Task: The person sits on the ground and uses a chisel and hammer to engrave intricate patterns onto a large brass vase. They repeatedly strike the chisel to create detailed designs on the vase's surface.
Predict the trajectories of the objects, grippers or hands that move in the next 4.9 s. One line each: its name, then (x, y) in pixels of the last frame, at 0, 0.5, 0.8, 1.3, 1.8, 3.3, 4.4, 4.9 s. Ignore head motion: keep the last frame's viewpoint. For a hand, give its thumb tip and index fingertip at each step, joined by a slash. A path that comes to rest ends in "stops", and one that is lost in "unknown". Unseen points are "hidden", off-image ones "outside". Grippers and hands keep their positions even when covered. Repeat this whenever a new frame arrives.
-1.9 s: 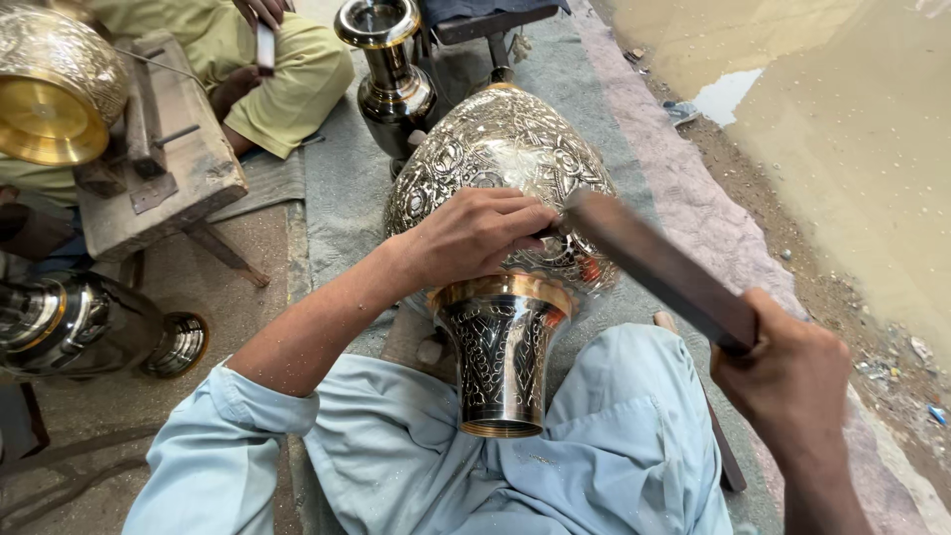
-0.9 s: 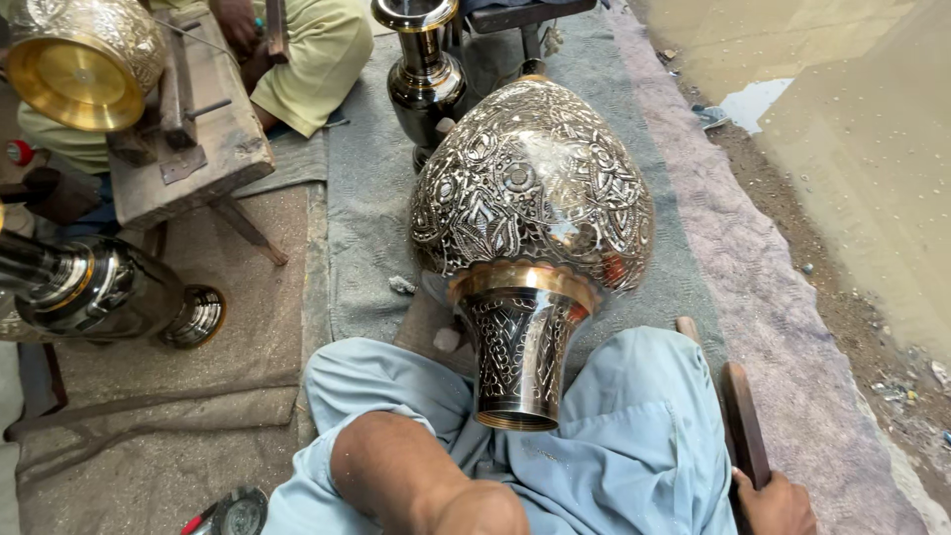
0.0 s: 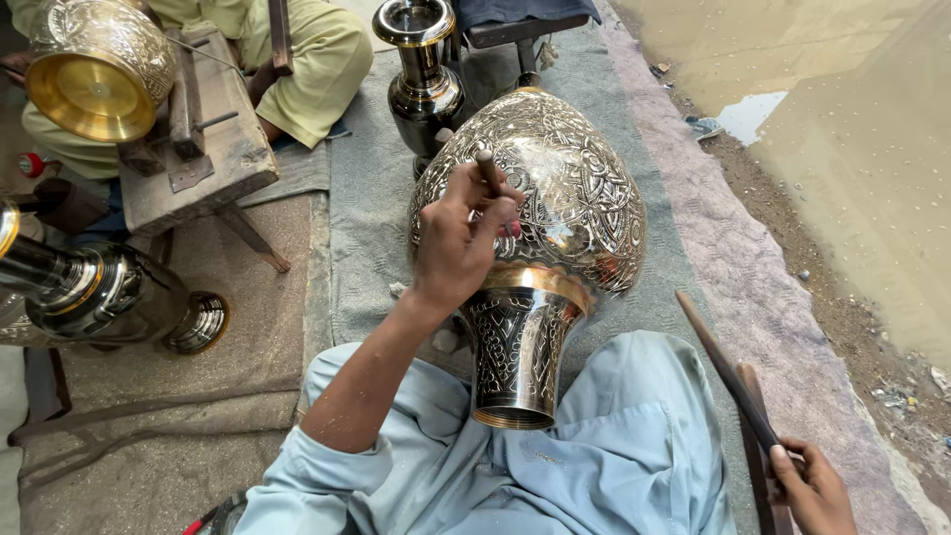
flat brown wooden striking stick: (734, 383) (839, 324) (660, 253) (612, 192) (606, 210) (669, 266) (673, 223) (620, 234)
small metal chisel: (496, 184) (536, 230) (539, 228) (545, 225) hidden hidden (533, 247) hidden
left hand: (508, 196)/(508, 191) (552, 234)/(543, 222) (555, 236)/(545, 218) (550, 235)/(539, 216) (551, 225)/(546, 199) (546, 232)/(544, 228) (548, 250)/(535, 242) (544, 244)/(534, 230)
right hand: (771, 441)/(770, 437) (757, 358)/(773, 371) (784, 303)/(774, 282) (731, 267)/(722, 224) (726, 268)/(716, 245) (754, 311)/(741, 296) (686, 248)/(690, 225) (673, 258)/(660, 231)

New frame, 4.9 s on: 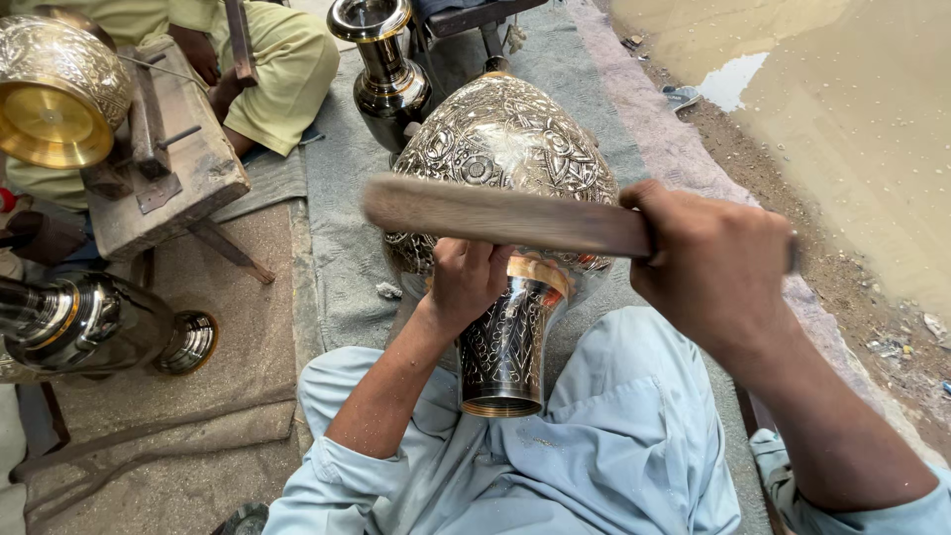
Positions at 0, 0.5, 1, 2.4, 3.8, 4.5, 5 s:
flat brown wooden striking stick: (557, 223) (581, 224) (575, 238) (658, 252) (627, 201) (679, 204) (682, 213)
small metal chisel: hidden hidden hidden (432, 219) hidden (432, 209) (480, 219)
left hand: (514, 238)/(503, 225) (499, 241)/(499, 228) (502, 248)/(496, 239) (458, 221)/(451, 221) (504, 215)/(488, 212) (465, 207)/(456, 202) (499, 228)/(487, 213)
right hand: (638, 241)/(623, 216) (653, 244)/(640, 226) (657, 251)/(646, 229) (730, 281)/(721, 231) (687, 201)/(677, 177) (747, 242)/(751, 212) (733, 241)/(757, 215)

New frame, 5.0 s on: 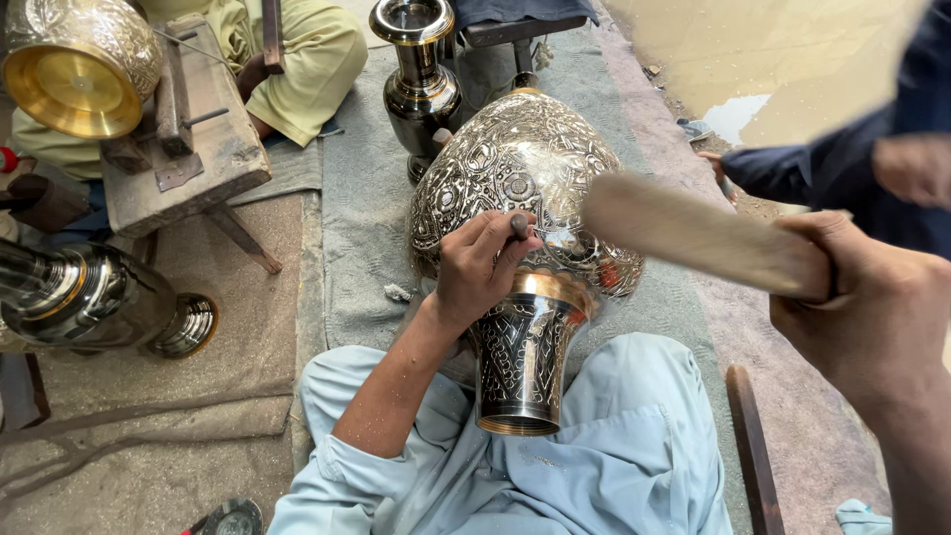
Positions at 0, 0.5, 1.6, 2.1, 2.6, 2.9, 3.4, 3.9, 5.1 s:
flat brown wooden striking stick: (721, 242) (726, 239) (802, 194) (863, 171) (665, 187) (683, 127) (736, 384) (760, 279) (533, 260)
small metal chisel: (520, 226) (527, 230) (509, 201) (519, 190) (520, 189) (520, 189) (414, 217) (424, 261) hidden
left hand: (538, 237)/(527, 221) (539, 240)/(528, 224) (528, 212)/(518, 202) (536, 209)/(521, 197) (536, 206)/(522, 192) (536, 210)/(523, 197) (436, 222)/(428, 214) (447, 262)/(433, 253) (468, 269)/(464, 262)
right hand: (770, 275)/(797, 252) (749, 277)/(745, 258) (828, 270)/(830, 234) (735, 194)/(745, 182) (740, 219)/(730, 200) (719, 216)/(710, 190) (663, 388)/(670, 384) (695, 316)/(702, 315) (634, 246)/(626, 224)

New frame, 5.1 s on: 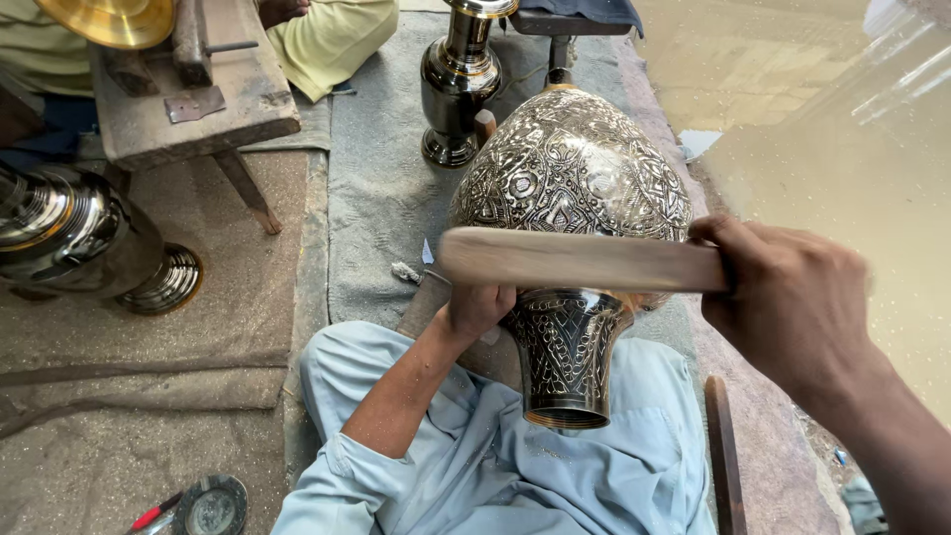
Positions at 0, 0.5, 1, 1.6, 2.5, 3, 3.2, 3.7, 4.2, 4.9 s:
flat brown wooden striking stick: (609, 263) (664, 239) (602, 247) (669, 247) (645, 263) (644, 231) (602, 268) (613, 279) (643, 211) (587, 210)
small metal chisel: hidden (499, 258) hidden hidden hidden (482, 268) (477, 262) (465, 247) (451, 232) (512, 241)
left hand: (522, 261)/(518, 253) (514, 256)/(506, 249) (510, 259)/(500, 252) (509, 259)/(503, 250) (502, 261)/(501, 256) (500, 266)/(490, 261) (496, 277)/(488, 267) (500, 289)/(493, 282) (472, 236)/(466, 233) (530, 245)/(516, 241)
right hand: (718, 267)/(716, 245) (711, 258)/(700, 224) (687, 259)/(675, 234) (741, 242)/(745, 227) (693, 265)/(680, 239) (694, 256)/(680, 213) (664, 273)/(668, 246) (650, 280)/(645, 246) (708, 272)/(711, 217) (697, 290)/(705, 221)

